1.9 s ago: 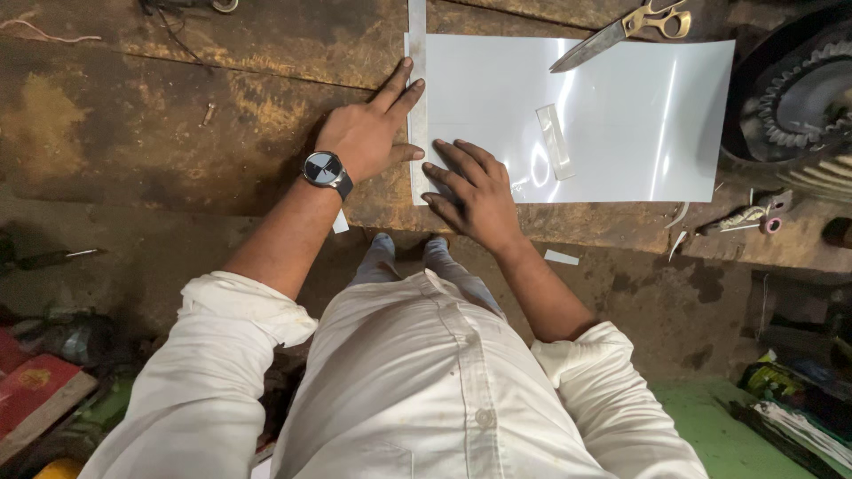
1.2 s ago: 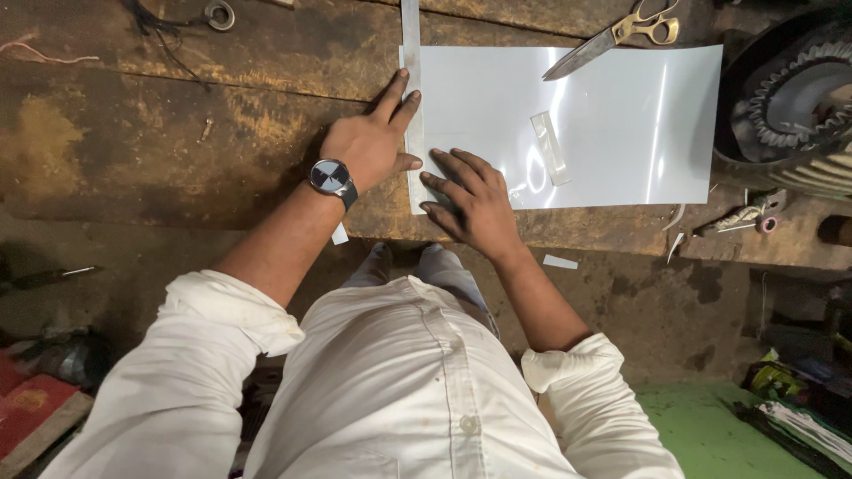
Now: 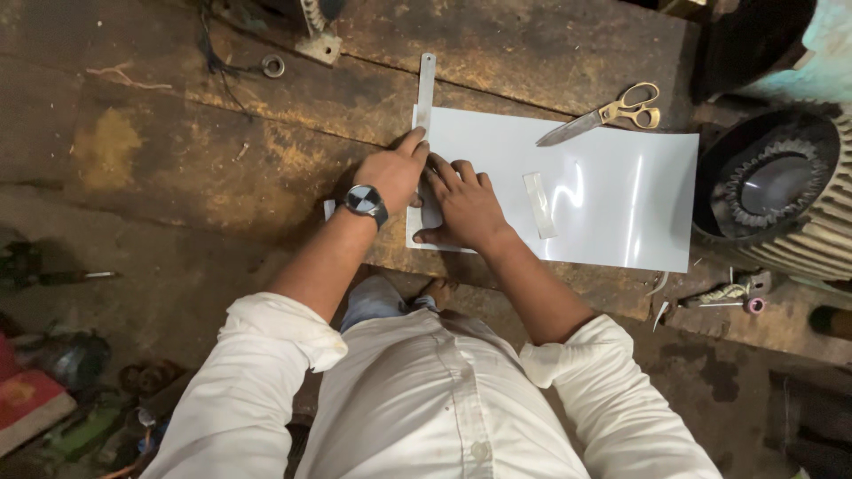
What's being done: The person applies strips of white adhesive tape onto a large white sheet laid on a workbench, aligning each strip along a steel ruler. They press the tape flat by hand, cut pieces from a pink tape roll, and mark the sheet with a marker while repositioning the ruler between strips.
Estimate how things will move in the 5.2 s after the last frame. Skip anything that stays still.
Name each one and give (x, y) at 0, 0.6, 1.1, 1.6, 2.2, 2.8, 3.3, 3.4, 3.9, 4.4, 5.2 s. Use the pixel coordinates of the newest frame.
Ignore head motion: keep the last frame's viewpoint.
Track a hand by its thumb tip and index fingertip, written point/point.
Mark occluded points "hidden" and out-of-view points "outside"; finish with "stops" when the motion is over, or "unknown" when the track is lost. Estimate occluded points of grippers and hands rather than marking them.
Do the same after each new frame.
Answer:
short dark pencil: hidden (388, 166) (390, 171) (404, 112) hidden hidden hidden hidden hidden hidden hidden
left hand: (417, 198)/(426, 139) (382, 161)/(393, 139) (383, 171)/(390, 154) (410, 105)/(409, 90) (419, 119)/(423, 113) (416, 111)/(422, 106) (409, 177)/(409, 174) (406, 192)/(408, 188) (393, 262)/(396, 257) (393, 253)/(396, 249) (406, 146)/(408, 146)
right hand: (419, 246)/(428, 166) (430, 250)/(431, 160) (435, 251)/(430, 157) (427, 251)/(433, 159) (425, 250)/(429, 155) (425, 250)/(426, 151) (424, 248)/(427, 149) (424, 248)/(426, 148) (420, 247)/(421, 142) (418, 248)/(423, 142) (416, 248)/(425, 150)

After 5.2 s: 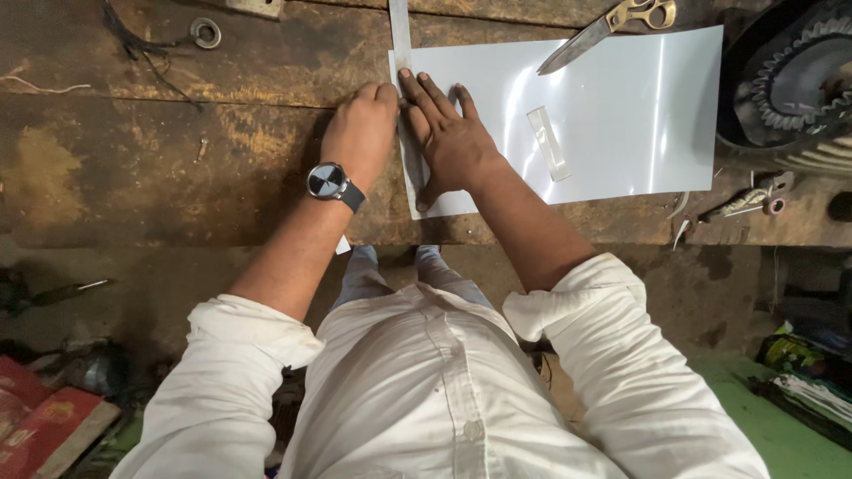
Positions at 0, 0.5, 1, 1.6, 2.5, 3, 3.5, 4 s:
short dark pencil: hidden hidden hidden hidden (384, 229) (408, 165) hidden hidden
left hand: (387, 99)/(389, 97) (390, 68)/(390, 63) (378, 6)/outside (395, 138)/(391, 131) (386, 230)/(382, 224) (407, 170)/(415, 174) (478, 17)/outside outside
right hand: (420, 210)/(408, 97) (421, 213)/(403, 95) (424, 214)/(405, 98) (420, 212)/(403, 89) (416, 216)/(394, 77) (447, 163)/(442, 119) (548, 171)/(533, 163) (474, 258)/(476, 224)

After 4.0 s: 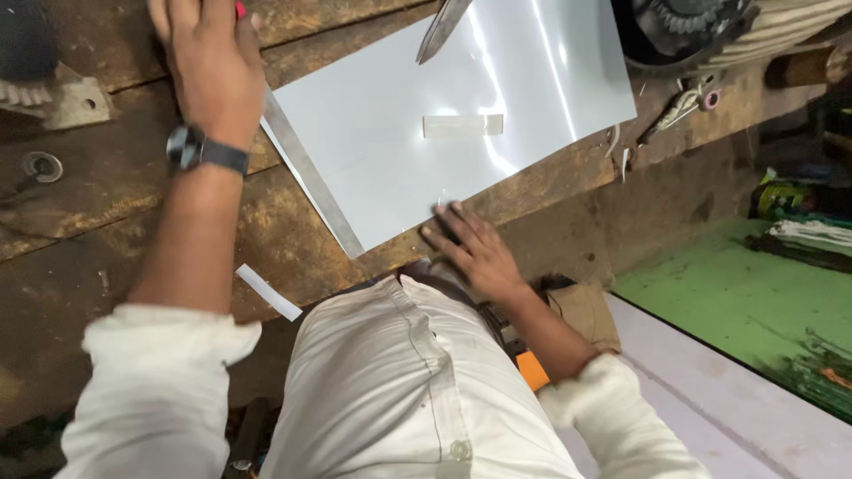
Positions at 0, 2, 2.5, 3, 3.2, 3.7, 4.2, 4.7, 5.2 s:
short dark pencil: hidden hidden hidden (423, 304) (467, 315) (464, 322) (443, 264) (499, 230) (500, 213)
round pink pencil sharpener: (237, 9) hidden hidden (342, 181) (372, 215) (417, 348) (406, 323) (473, 256) (508, 251)
right hand: (438, 256)/(426, 224) (379, 229)/(384, 224) (373, 201)/(375, 199) (421, 300)/(427, 295) (461, 314)/(462, 308) (478, 328)/(482, 321) (443, 277)/(449, 259) (509, 240)/(510, 218) (519, 224)/(512, 202)

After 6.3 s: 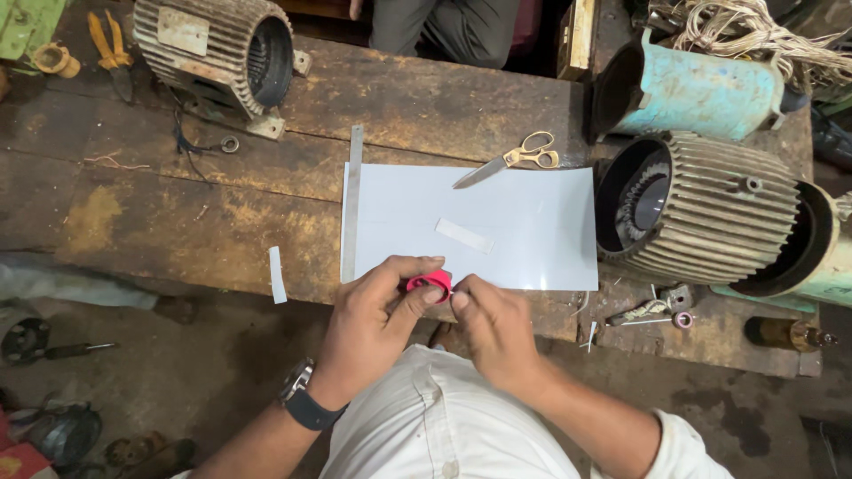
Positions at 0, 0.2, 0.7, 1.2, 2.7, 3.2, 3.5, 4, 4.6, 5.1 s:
short dark pencil: (454, 290) hidden hidden hidden (461, 274) (464, 265) (459, 274) (448, 268) (410, 268) (392, 271)
round pink pencil sharpener: (429, 286) (422, 277) (433, 283) (447, 284) (437, 268) (299, 219) (239, 204) (247, 196) (318, 255) (333, 261)
left hand: (433, 289)/(433, 263) (427, 282)/(426, 258) (437, 286)/(437, 261) (447, 287)/(449, 262) (445, 265)/(441, 245) (301, 221)/(295, 204) (257, 211)/(242, 191) (257, 197)/(249, 182) (342, 265)/(343, 252) (374, 267)/(373, 260)
right hand: (455, 290)/(457, 307) (455, 291)/(452, 300) (458, 293)/(460, 309) (460, 301)/(463, 291) (459, 278)/(465, 271) (474, 262)/(472, 291) (468, 275)/(452, 287) (455, 272)/(442, 284) (414, 275)/(409, 278) (396, 277)/(393, 280)

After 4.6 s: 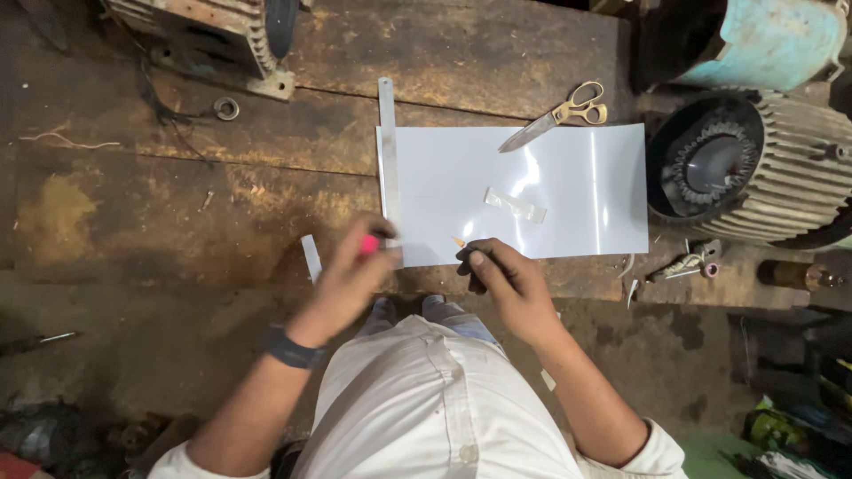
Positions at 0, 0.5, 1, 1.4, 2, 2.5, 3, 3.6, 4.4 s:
steel ruler: (390, 168) (390, 168) (390, 168) (388, 167) (369, 163) (368, 173) (369, 157) stops
short dark pencil: (467, 247) (458, 257) hidden hidden hidden hidden (421, 289) (436, 260) hidden
round pink pencil sharpener: (370, 245) (405, 257) (341, 223) (295, 200) stops
translucent white strip: (515, 205) (515, 205) (513, 204) (437, 246) (412, 273) (411, 250) (402, 273) stops
left hand: (394, 251)/(390, 235) (444, 256)/(439, 248) (327, 192)/(304, 183) (396, 226)/(394, 198) (405, 261)/(408, 234) (410, 298)/(399, 294) (401, 276)/(400, 249) stops
right hand: (475, 256)/(464, 257) (461, 262)/(452, 263) (496, 230)/(503, 219) (452, 285)/(440, 263) (432, 302)/(424, 285) (418, 281)/(413, 261) (422, 293)/(417, 280) (437, 266)/(436, 256) (410, 262)/(411, 252)

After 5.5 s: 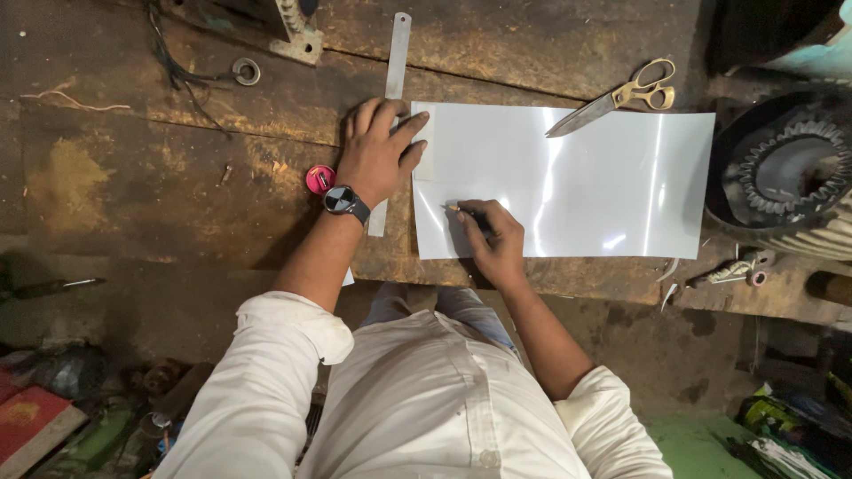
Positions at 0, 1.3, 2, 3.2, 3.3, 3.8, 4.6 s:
steel ruler: (390, 122) (390, 122) (383, 128) (417, 165) stops
short dark pencil: (461, 210) hidden hidden (459, 237) stops
translucent white strip: (423, 141) (422, 141) (527, 163) stops
left hand: (435, 135)/(440, 101) (427, 132)/(440, 95) (408, 137)/(386, 118) (434, 205)/(434, 109) (433, 207)/(434, 109) (434, 209)/(433, 109) (426, 227)/(427, 110)
right hand: (459, 207)/(460, 197) (426, 121)/(426, 105) (457, 237)/(468, 220) (417, 270)/(464, 225) stops

